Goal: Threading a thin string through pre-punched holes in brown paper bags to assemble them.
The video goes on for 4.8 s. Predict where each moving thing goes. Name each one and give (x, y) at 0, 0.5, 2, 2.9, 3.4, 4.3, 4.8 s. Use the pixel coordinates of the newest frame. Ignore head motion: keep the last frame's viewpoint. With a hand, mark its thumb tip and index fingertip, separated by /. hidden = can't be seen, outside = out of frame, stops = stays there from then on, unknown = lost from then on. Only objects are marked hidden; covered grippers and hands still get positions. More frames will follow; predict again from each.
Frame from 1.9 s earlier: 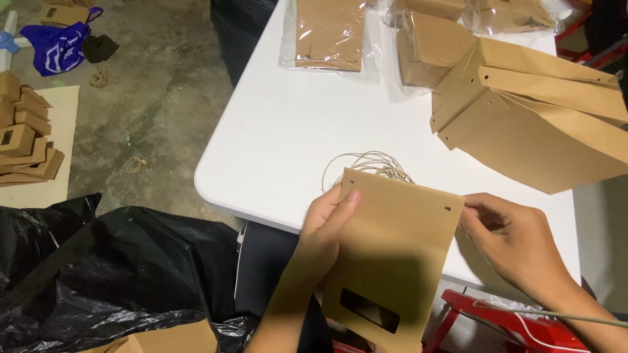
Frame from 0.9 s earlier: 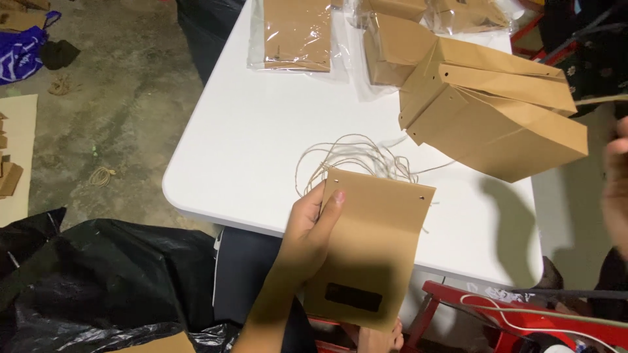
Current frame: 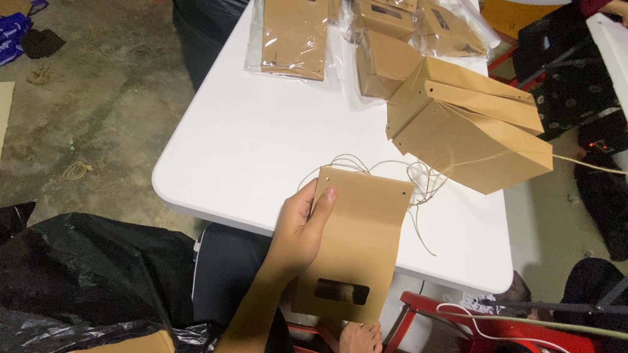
brown paper bag with window: (353, 245) (354, 244) (384, 246) (401, 265) (317, 278) (130, 217) (125, 215)
thin twine string: (491, 157) (492, 157) (436, 224) (549, 238) (470, 202) (421, 251) (415, 266)
left hand: (331, 196)/(347, 197) (330, 193)/(346, 194) (377, 181)/(384, 191) (393, 183)/(404, 136) (422, 246)/(446, 216) (161, 225)/(128, 209) (152, 249)/(134, 198)
right hand: (358, 322)/(369, 312) (359, 321)/(367, 313) (356, 311)/(368, 307) (517, 214)/(495, 135) (449, 252)/(460, 256) (428, 248)/(424, 233) (414, 254)/(410, 248)

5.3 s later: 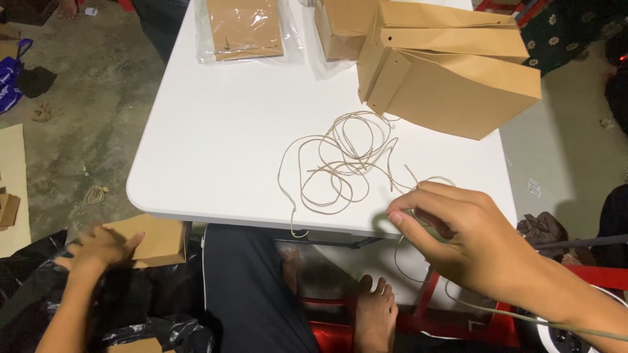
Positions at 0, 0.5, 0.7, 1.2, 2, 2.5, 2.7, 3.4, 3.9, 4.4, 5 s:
brown paper bag with window: (140, 242) (141, 244) (87, 232) (297, 245) (356, 250) (339, 249) (343, 248) (354, 254) (364, 266) (367, 278) (386, 254)
thin twine string: (400, 240) (402, 249) (395, 249) (388, 170) (402, 147) (404, 146) (425, 233) (458, 195) (412, 247) (425, 226) (460, 172)
left hand: (143, 232)/(105, 233) (81, 253)/(73, 249) (33, 239)/(16, 234) (245, 232)/(235, 186) (340, 302)/(327, 154) (322, 261)/(300, 150) (332, 278)/(294, 147) (325, 324)/(271, 150) (319, 257)/(293, 158) (338, 302)/(350, 165) (396, 313)/(380, 201)
right hand: (395, 222)/(392, 222) (391, 226)/(388, 226) (389, 223)/(385, 225) (338, 316)/(351, 156) (377, 313)/(368, 170) (371, 325)/(369, 155) (375, 313)/(385, 177) (385, 316)/(404, 262) (377, 324)/(423, 302) (397, 325)/(399, 297) (409, 250)/(424, 226)

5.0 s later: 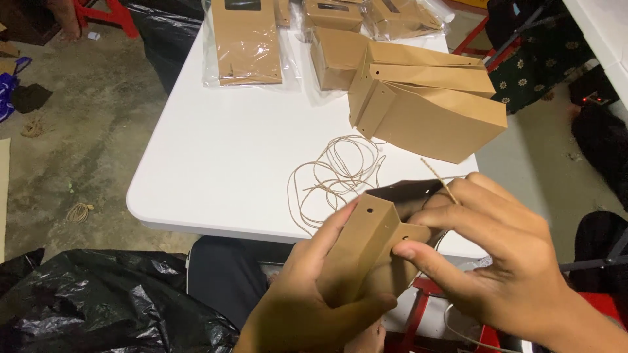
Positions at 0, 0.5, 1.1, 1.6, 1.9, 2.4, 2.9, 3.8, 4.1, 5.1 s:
brown paper bag with window: (378, 253) (379, 246) (377, 235) (368, 239) (363, 250) (354, 239) (378, 261) (341, 234) (348, 236) (378, 240)
thin twine string: (442, 182) (437, 177) (429, 225) (428, 255) (427, 275) (408, 281) (401, 182) (407, 197) (407, 191) (353, 223)
left hand: (386, 304)/(373, 208) (384, 285)/(364, 203) (366, 252)/(370, 238) (323, 231)/(336, 227) (319, 214)/(338, 191) (315, 216)/(323, 183) (326, 220)/(345, 195) (305, 207)/(302, 196) (311, 208)/(308, 200) (364, 226)/(353, 195)
right hand: (398, 252)/(411, 229) (403, 242)/(412, 216) (430, 213)/(456, 184) (424, 223)/(429, 230) (405, 244)/(426, 256) (405, 251)/(419, 261) (421, 219)/(383, 212) (425, 213)/(418, 193) (427, 201)/(420, 190) (374, 239)/(363, 239)

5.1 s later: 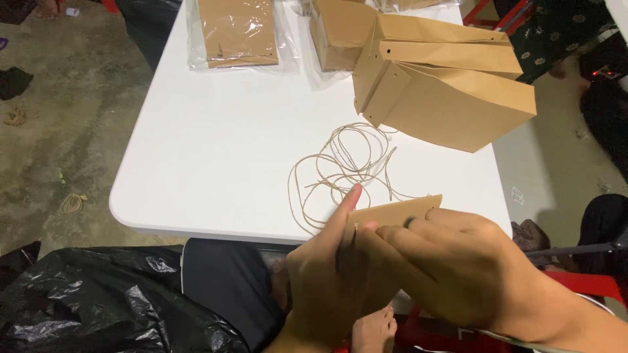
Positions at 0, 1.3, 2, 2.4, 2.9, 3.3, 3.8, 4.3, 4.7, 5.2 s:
brown paper bag with window: (385, 245) (354, 274) (360, 275) (365, 276) (369, 281) (371, 281) (375, 281) (376, 278) (375, 282) (372, 284)
thin twine string: (356, 228) (435, 172) (285, 274) (291, 281) (294, 287) (297, 289) (302, 292) (336, 249) (352, 296) (337, 290)
left hand: (369, 230)/(356, 194) (307, 218)/(322, 212) (326, 195)/(340, 202) (333, 198)/(350, 205) (343, 202)/(372, 203) (347, 202)/(373, 205) (348, 201)/(366, 210) (340, 206)/(359, 179) (386, 278)/(351, 181) (388, 253)/(346, 161)
right hand: (380, 246)/(369, 246) (465, 173)/(450, 190) (426, 233)/(411, 213) (425, 221)/(415, 210) (414, 213)/(410, 205) (410, 220)/(406, 211) (411, 223)/(406, 212) (398, 244)/(392, 215) (393, 258)/(374, 231) (408, 249)/(369, 203)

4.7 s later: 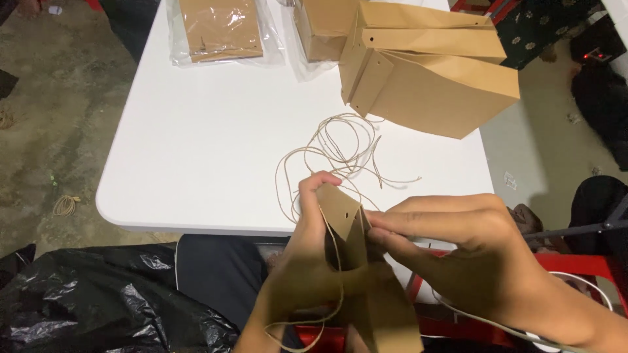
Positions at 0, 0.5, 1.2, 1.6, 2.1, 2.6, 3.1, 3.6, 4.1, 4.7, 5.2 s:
thin twine string: (339, 289) (325, 283) (339, 289) (340, 285) (347, 290) (342, 289) (340, 286) (346, 289) (342, 290) (341, 288) (350, 284)
left hand: (376, 270)/(339, 174) (373, 244)/(333, 153) (383, 280)/(364, 164) (383, 280)/(364, 166) (376, 282)/(370, 175) (378, 264)/(363, 171) (376, 271)/(369, 173) (384, 268)/(368, 176) (379, 275)/(372, 178) (379, 277)/(377, 182) (392, 259)/(352, 169)
right hand: (381, 249)/(360, 222) (396, 240)/(355, 194) (398, 175)/(368, 192) (369, 204)/(355, 238) (453, 161)/(422, 178) (393, 227)/(379, 226) (390, 237)/(381, 227) (393, 233)/(393, 225) (391, 235)/(380, 222) (398, 245)/(388, 208) (390, 226)/(392, 213)

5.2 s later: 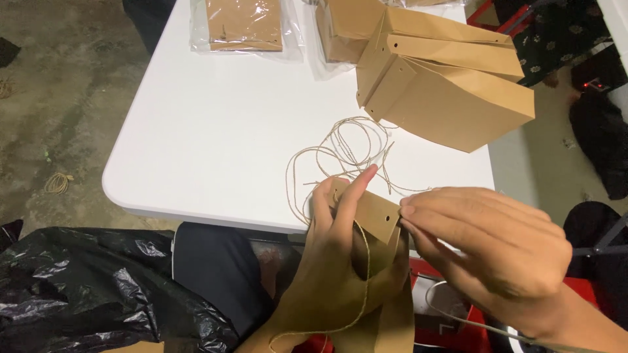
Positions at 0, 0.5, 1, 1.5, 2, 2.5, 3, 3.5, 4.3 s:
brown paper bag with window: (378, 270) (377, 268) (360, 258) (365, 261) (368, 237) (370, 239) (352, 256) (366, 252) (356, 249)
thin twine string: (366, 284) (355, 276) (332, 246) (336, 253) (348, 243) (347, 243) (330, 256) (346, 261) (392, 224)
left hand: (407, 263)/(374, 171) (408, 258)/(375, 170) (389, 253)/(347, 155) (405, 259)/(356, 157) (355, 220)/(363, 168) (367, 220)/(364, 170) (393, 254)/(354, 162) (387, 233)/(362, 166) (389, 247)/(325, 156)
right hand: (409, 231)/(414, 218) (528, 218)/(529, 208) (597, 280)/(581, 275) (488, 282)/(492, 268) (404, 341)/(348, 329) (386, 332)/(327, 315) (402, 331)/(358, 306) (350, 331)/(336, 330) (451, 211)/(477, 145)

